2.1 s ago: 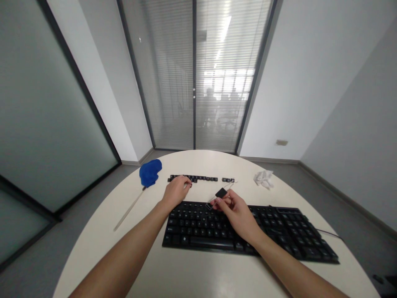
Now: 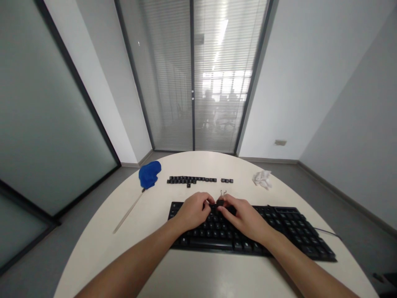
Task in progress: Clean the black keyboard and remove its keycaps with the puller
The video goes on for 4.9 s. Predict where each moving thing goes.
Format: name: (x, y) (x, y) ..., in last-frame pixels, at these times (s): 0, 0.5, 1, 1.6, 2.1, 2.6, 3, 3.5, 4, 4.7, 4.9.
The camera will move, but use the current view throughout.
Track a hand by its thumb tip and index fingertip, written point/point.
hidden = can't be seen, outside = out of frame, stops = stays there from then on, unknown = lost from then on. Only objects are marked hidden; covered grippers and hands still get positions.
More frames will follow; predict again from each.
black wire keycap puller: (220, 202) (225, 199) (227, 195) stops
black keycap: hidden hidden hidden hidden (216, 209) (206, 184) (203, 176) (201, 182) stops
left hand: (207, 204)/(214, 205) (211, 208)/(216, 207) (216, 214)/(218, 207) (217, 214)/(218, 208) (217, 213)/(220, 210) (203, 187)/(205, 184) (203, 178)/(204, 176) (200, 184)/(201, 182) stops
right hand: (221, 208)/(220, 210) (222, 203)/(218, 202) (223, 198)/(222, 202) (224, 196)/(221, 198) (222, 199)/(221, 201) stops

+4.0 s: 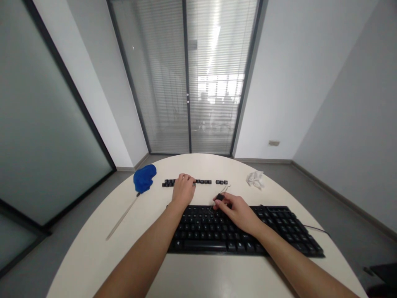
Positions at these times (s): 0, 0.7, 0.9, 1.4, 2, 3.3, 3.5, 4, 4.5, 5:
black wire keycap puller: (220, 197) (220, 197) (220, 197) (219, 198) (226, 195) (228, 198) (227, 198) (227, 196) stops
left hand: (194, 186)/(196, 183) (194, 185)/(196, 184) (193, 185)/(196, 182) (189, 186)/(193, 180) (207, 196)/(211, 194) (218, 217)/(219, 212) (217, 216)/(218, 209) (218, 215)/(219, 202) (220, 210)/(222, 207) (222, 212)/(224, 208)
right hand: (216, 201)/(215, 206) (216, 201)/(215, 205) (216, 201)/(215, 205) (216, 201)/(215, 206) (222, 199)/(223, 206) (222, 203)/(223, 207) (222, 201)/(222, 207) (223, 199)/(221, 203) (223, 197)/(220, 196) (222, 198)/(219, 195)

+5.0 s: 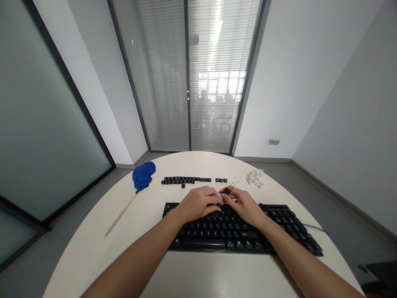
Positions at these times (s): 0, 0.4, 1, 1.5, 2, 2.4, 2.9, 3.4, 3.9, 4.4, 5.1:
black wire keycap puller: (227, 191) (227, 191) (227, 192) (226, 192) (226, 192) (230, 191) (228, 199) (228, 196) (229, 192) stops
black keycap: hidden (207, 159) (198, 180) stops
left hand: (221, 209)/(223, 206) (207, 164)/(207, 160) (198, 182)/(199, 180) (197, 184)/(198, 181) (197, 184)/(198, 181) (203, 186)/(204, 183) (214, 206)/(218, 207) (216, 210)/(219, 209) (220, 213)/(219, 207) (217, 209)/(218, 204) (220, 210)/(221, 206)
right hand: (222, 196)/(219, 193) (221, 195)/(220, 194) (221, 195)/(220, 195) (221, 195)/(220, 196) (221, 196)/(220, 196) (225, 194)/(223, 199) (224, 206)/(222, 208) (224, 201)/(225, 209) (225, 196)/(223, 203) (224, 196)/(222, 204) (224, 197)/(219, 199)

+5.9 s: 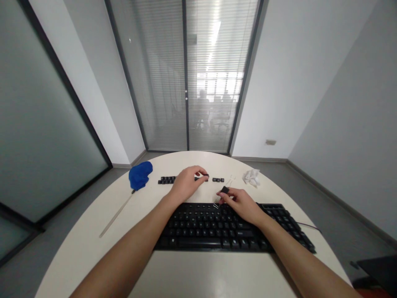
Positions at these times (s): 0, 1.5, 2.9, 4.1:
black wire keycap puller: (225, 190) (236, 181) (240, 182) (224, 197)
black keyboard: (233, 228) (233, 228) (233, 228) (220, 229)
black keycap: (206, 176) (201, 183) hidden (197, 183)
left hand: (207, 177)/(207, 175) (202, 186)/(202, 183) (208, 191)/(209, 189) (208, 214)/(212, 207)
right hand: (220, 194)/(219, 202) (229, 182)/(227, 188) (234, 186)/(232, 182) (218, 199)/(215, 201)

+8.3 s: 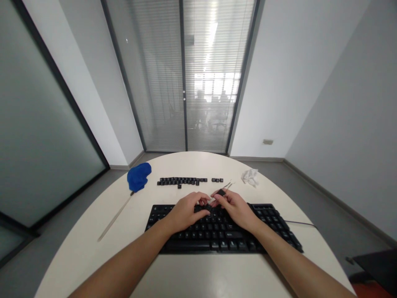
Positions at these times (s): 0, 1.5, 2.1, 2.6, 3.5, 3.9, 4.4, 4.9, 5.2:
black wire keycap puller: (221, 193) (219, 196) (220, 197) (220, 196) (229, 194) (224, 202) (228, 196) (230, 193) (231, 189)
left hand: (207, 211)/(210, 201) (203, 184)/(202, 181) (204, 184)/(205, 181) (203, 186)/(203, 183) (206, 185)/(207, 183) (214, 198)/(215, 197) (219, 217)/(221, 211) (221, 214)/(222, 207) (219, 207)/(222, 198)
right hand: (215, 195)/(213, 199) (214, 198)/(212, 202) (214, 198)/(212, 203) (213, 198)/(212, 202) (223, 197)/(224, 205) (220, 207)/(222, 212) (224, 200)/(222, 207) (224, 196)/(222, 201) (225, 191)/(222, 194)

